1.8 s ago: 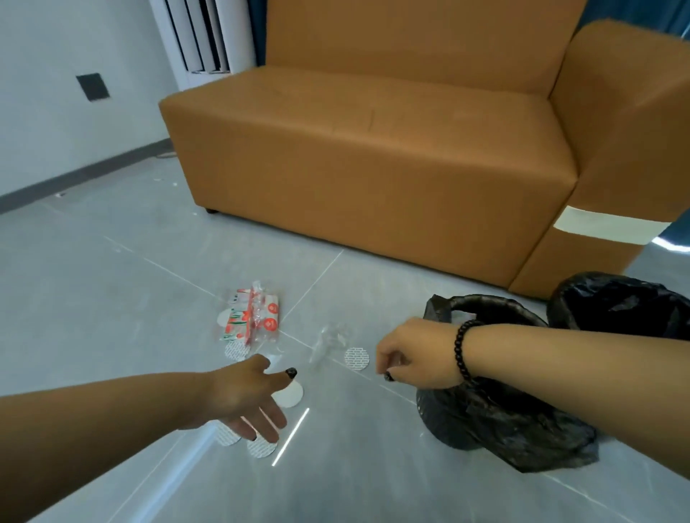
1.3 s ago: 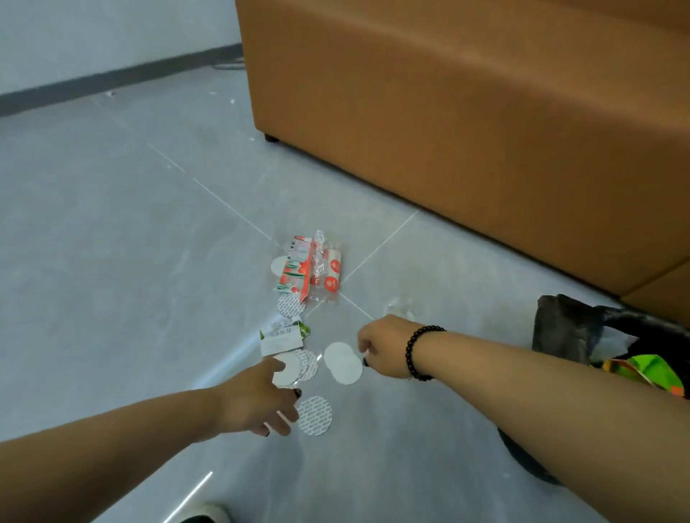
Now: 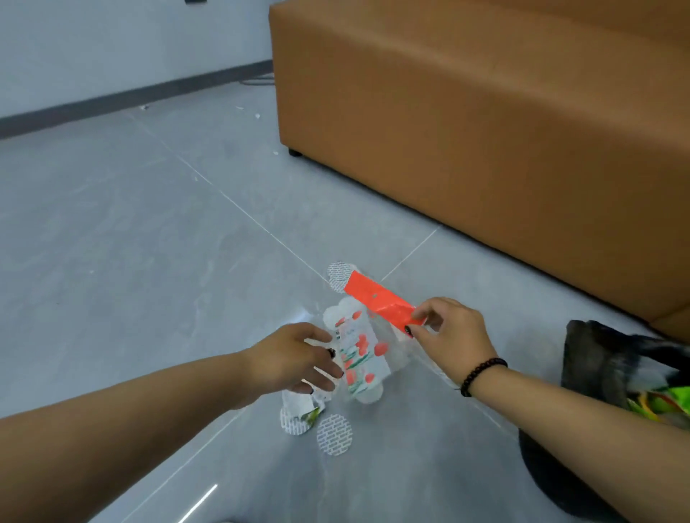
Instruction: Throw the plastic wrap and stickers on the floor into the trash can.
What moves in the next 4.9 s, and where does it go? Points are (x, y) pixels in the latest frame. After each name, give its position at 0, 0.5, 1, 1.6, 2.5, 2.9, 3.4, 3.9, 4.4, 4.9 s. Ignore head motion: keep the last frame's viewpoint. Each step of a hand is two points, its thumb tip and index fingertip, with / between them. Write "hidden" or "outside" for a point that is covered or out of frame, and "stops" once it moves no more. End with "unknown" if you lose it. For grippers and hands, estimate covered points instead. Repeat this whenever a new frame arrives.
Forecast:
tulip-print plastic bag with red strip: (369, 336) (630, 475) hidden hidden hidden hidden hidden hidden hidden hidden
left hand: (332, 356)/(337, 343) outside/(684, 253) unknown
right hand: (411, 331)/(411, 326) outside unknown

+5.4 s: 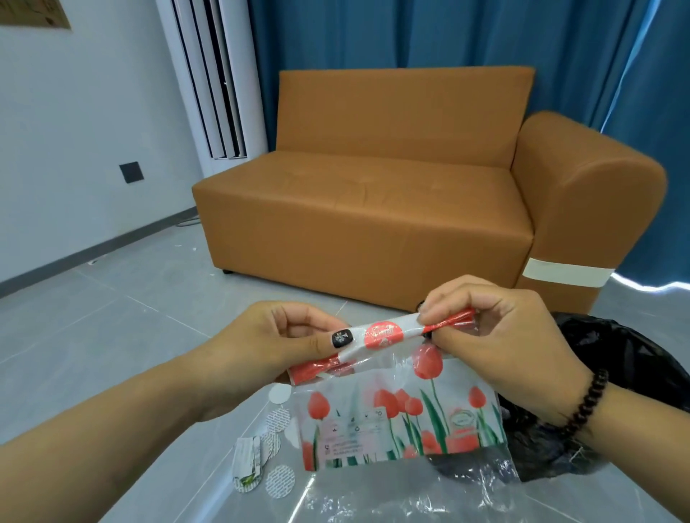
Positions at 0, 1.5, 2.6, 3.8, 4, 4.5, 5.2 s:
tulip-print plastic bag with red strip: (399, 404) (380, 355) (390, 347) (516, 321) (528, 351) (498, 399) (478, 385)
left hand: (345, 346)/(353, 341) (342, 348)/(351, 332) (348, 357)/(359, 343) (457, 370)/(451, 351) (469, 399)/(477, 385) (482, 426)/(480, 413) (371, 407)/(377, 395)
right hand: (427, 334)/(419, 329) (417, 351)/(410, 315) (429, 350)/(423, 326) (518, 309)/(533, 275) (526, 344)/(536, 306) (500, 405)/(485, 383) (456, 357)/(446, 346)

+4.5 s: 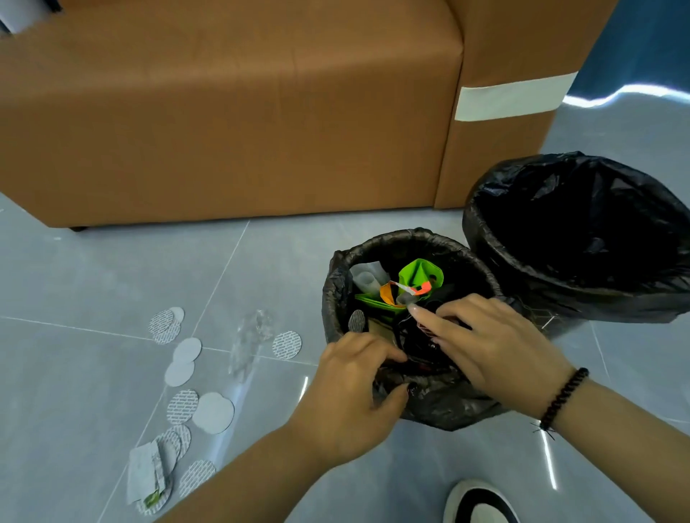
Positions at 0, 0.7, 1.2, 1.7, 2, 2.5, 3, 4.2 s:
clear plastic wrap scrap: (250, 339) (250, 339) (250, 339) (243, 347) (241, 351) (276, 346) (253, 336) (207, 378)
overlapping printed round stickers: (166, 325) (166, 325) (166, 325) (168, 318) (173, 334) (173, 349) (167, 363) (133, 462)
printed round sticker: (287, 345) (287, 345) (287, 345) (287, 345) (277, 346) (261, 348) (236, 348) (200, 399)
pair of white round stickers: (183, 361) (183, 361) (183, 361) (183, 361) (183, 361) (183, 361) (183, 361) (189, 392)
left hand: (413, 383)/(411, 357) (249, 399)/(259, 375) (198, 356)/(199, 343) (177, 330)/(158, 307) (178, 344)/(166, 316) (187, 352)/(168, 334) (180, 358)/(158, 353) (153, 460)/(145, 449)
right hand: (438, 338)/(414, 307) (344, 306)/(339, 276) (244, 331)/(249, 327) (235, 370)/(229, 350) (241, 358)/(223, 349) (260, 360)/(266, 342) (236, 350)/(249, 332) (199, 392)/(211, 372)

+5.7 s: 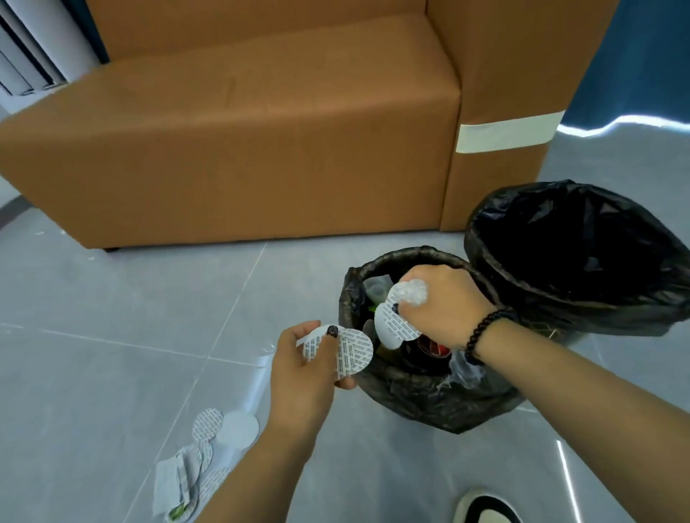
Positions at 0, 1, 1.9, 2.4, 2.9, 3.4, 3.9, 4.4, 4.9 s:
clear plastic wrap scrap: (410, 291) (413, 272) (449, 272) (470, 272) hidden hidden hidden hidden hidden
overlapping printed round stickers: (341, 349) (352, 358) (368, 346) (381, 335) (437, 282) hidden hidden hidden hidden
white and green paper packet: (170, 485) (170, 485) (170, 485) (170, 485) (170, 485) (170, 485) (170, 485) (178, 487) (144, 520)
left hand: (329, 332)/(324, 323) (337, 349)/(341, 338) (361, 344)/(356, 323) (375, 338)/(369, 309) (362, 316)/(363, 301) (275, 386)/(282, 381) (141, 522)/(151, 500) outside outside
right hand: (409, 296)/(405, 296) (423, 261)/(396, 259) (473, 304)/(477, 312) (406, 304)/(408, 300) (445, 273)/(448, 260) (371, 279)/(370, 278) (232, 421)/(238, 416) (163, 494)/(179, 487) outside

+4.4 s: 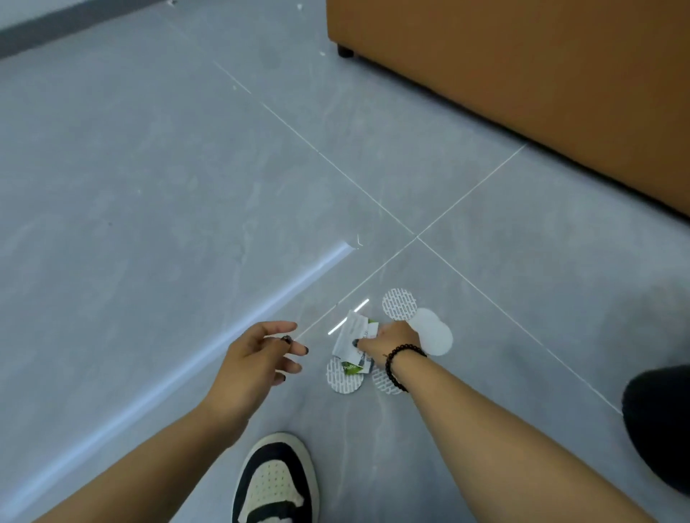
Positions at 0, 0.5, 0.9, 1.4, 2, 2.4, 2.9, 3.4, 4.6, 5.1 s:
printed round sticker: (386, 380) (386, 380) (386, 380) (382, 370) (363, 364) (372, 365) (397, 348) (498, 346) outside hidden
small stack of round stickers: (367, 333) (367, 333) (367, 333) (367, 333) (359, 348) (361, 358) (365, 260) stops
printed round sticker: (343, 378) (343, 378) (343, 378) (343, 378) (343, 378) (343, 378) (376, 357) (501, 383) outside outside
white and green paper packet: (355, 342) (357, 368) (331, 372) (319, 369) (309, 363) (316, 364) (362, 378) (463, 383) outside outside
left hand: (282, 342)/(298, 328) (340, 374)/(336, 373) (331, 379)/(323, 364) (318, 372)/(320, 367) (309, 363)/(310, 360) (314, 368)/(316, 364) (361, 386)/(348, 374) (453, 394)/(424, 363) (497, 408)/(509, 403) (498, 372)/(485, 359)
right hand: (351, 343)/(363, 345) (353, 373)/(350, 367) (380, 365)/(384, 345) (381, 376)/(391, 369) (364, 365)/(370, 343) (377, 368)/(378, 358) (388, 356)/(393, 327) (488, 366)/(482, 334) outside outside

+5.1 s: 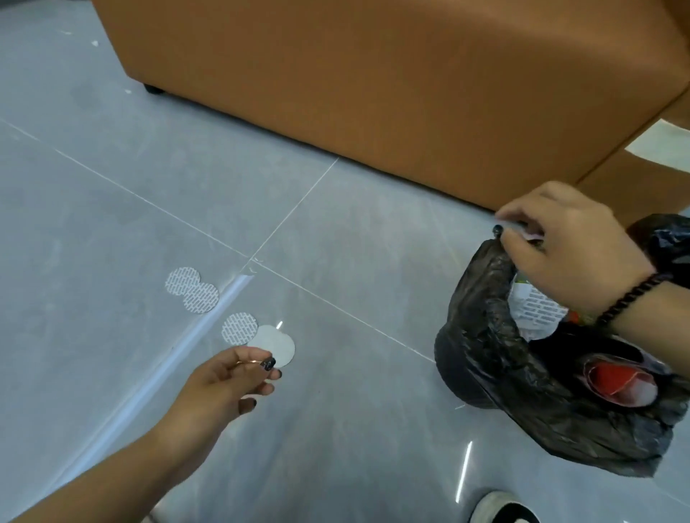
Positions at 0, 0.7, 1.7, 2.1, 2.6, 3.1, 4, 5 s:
pair of white round stickers: (273, 346) (253, 338) (295, 378) (317, 362) (323, 368) (318, 369) (320, 380) (632, 265)
printed round sticker: (239, 329) (239, 329) (239, 329) (239, 329) (239, 329) (239, 329) (268, 434) (463, 351)
small stack of round stickers: (192, 289) (195, 289) (239, 367) (242, 369) (245, 368) (239, 381) (261, 432) (447, 335)
left hand: (277, 372)/(273, 362) (201, 297)/(198, 288) (231, 417)/(246, 366) (237, 390)/(258, 358) (250, 368)/(246, 355) (243, 381)/(234, 352) (262, 423)/(259, 408) (499, 375)/(480, 357)
right hand: (503, 228)/(496, 216) (237, 348)/(243, 317) (300, 392)/(285, 354) (301, 373)/(310, 333) (326, 378)/(330, 349) (318, 383)/(315, 350) (323, 390)/(330, 358) outside

